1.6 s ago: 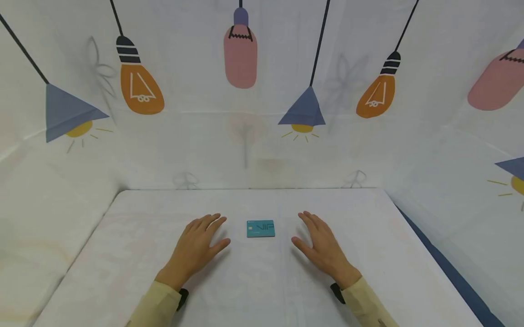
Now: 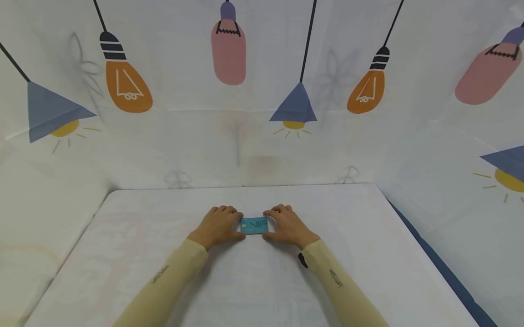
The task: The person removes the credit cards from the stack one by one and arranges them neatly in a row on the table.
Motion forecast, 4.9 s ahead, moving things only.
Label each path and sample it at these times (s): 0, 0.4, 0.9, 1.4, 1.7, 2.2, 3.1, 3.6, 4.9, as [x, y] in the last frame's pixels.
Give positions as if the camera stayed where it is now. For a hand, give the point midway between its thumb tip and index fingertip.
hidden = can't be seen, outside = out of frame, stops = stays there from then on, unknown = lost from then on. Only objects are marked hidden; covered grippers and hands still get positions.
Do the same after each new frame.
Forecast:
teal VIP card: [255, 225] [254, 225] [254, 225] [246, 228] [235, 230] [214, 242] [199, 263] [199, 266] [200, 267]
left hand: [243, 229] [243, 229] [243, 229] [234, 232] [222, 234] [199, 246] [185, 269] [183, 273] [183, 273]
right hand: [263, 226] [263, 228] [262, 228] [255, 232] [245, 235] [224, 247] [208, 267] stops

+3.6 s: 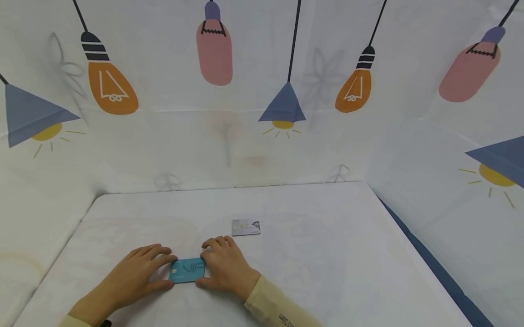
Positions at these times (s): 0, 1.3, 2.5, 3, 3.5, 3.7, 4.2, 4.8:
left hand: [173, 277] [173, 278] [173, 276] [186, 258] [210, 242] [217, 239] [232, 229] [235, 229]
right hand: [196, 275] [197, 274] [197, 274] [211, 254] [236, 236] [244, 233] [255, 229] [257, 227]

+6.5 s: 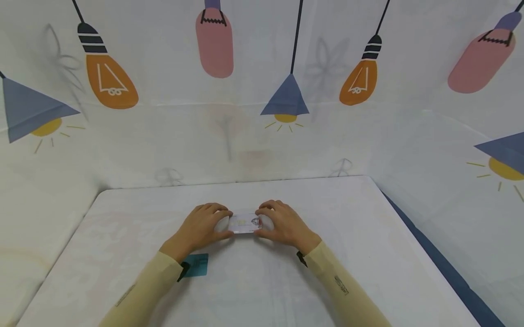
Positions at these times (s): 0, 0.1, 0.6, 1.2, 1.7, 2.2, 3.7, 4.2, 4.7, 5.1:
silver patterned card: [245, 223] [244, 224] [241, 235] [236, 253] [232, 261] stops
left hand: [231, 228] [231, 229] [227, 241] [222, 258] [217, 267] [216, 269] [216, 270] [215, 257] [218, 237] [227, 227]
right hand: [256, 226] [255, 228] [253, 240] [249, 255] [245, 264] [242, 266] [243, 265] [249, 249] [258, 232] [260, 224]

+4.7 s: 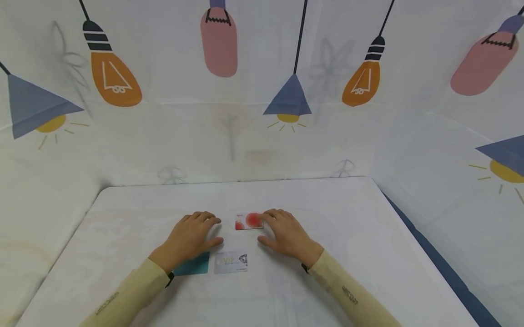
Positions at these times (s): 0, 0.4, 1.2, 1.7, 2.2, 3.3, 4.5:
white card with red circles: [249, 221] [249, 221] [250, 220] [250, 220] [250, 220] [251, 220] [261, 242]
left hand: [219, 235] [228, 225] [238, 224] [239, 223] [239, 223] [241, 224] [250, 248]
right hand: [259, 231] [262, 223] [259, 222] [259, 223] [259, 223] [261, 224] [273, 247]

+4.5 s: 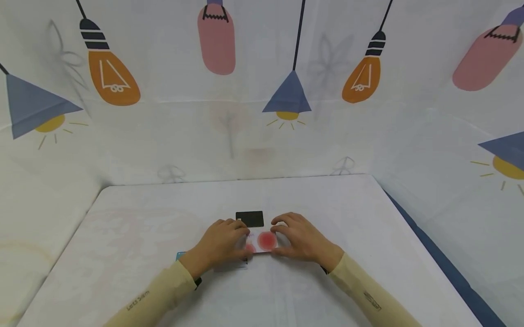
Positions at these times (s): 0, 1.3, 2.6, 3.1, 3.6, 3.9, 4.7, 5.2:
white card with red circles: [261, 241] [267, 257] stops
left hand: [250, 247] [256, 263] [256, 261] [257, 262] [257, 262] [257, 262] [245, 242] [238, 224]
right hand: [273, 245] [279, 261] [279, 260] [279, 260] [279, 260] [279, 260] [277, 246] [271, 229]

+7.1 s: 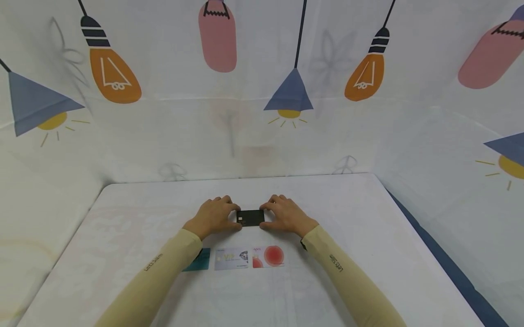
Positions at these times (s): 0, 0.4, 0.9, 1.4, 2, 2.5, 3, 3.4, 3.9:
black card: [251, 218] [250, 218] [251, 219] [257, 222] [271, 232] [285, 240] [301, 250] stops
left hand: [240, 221] [239, 221] [241, 222] [245, 224] [260, 235] [273, 243] [289, 254] stops
right hand: [261, 220] [261, 219] [262, 221] [267, 224] [282, 235] [298, 242] [314, 253] stops

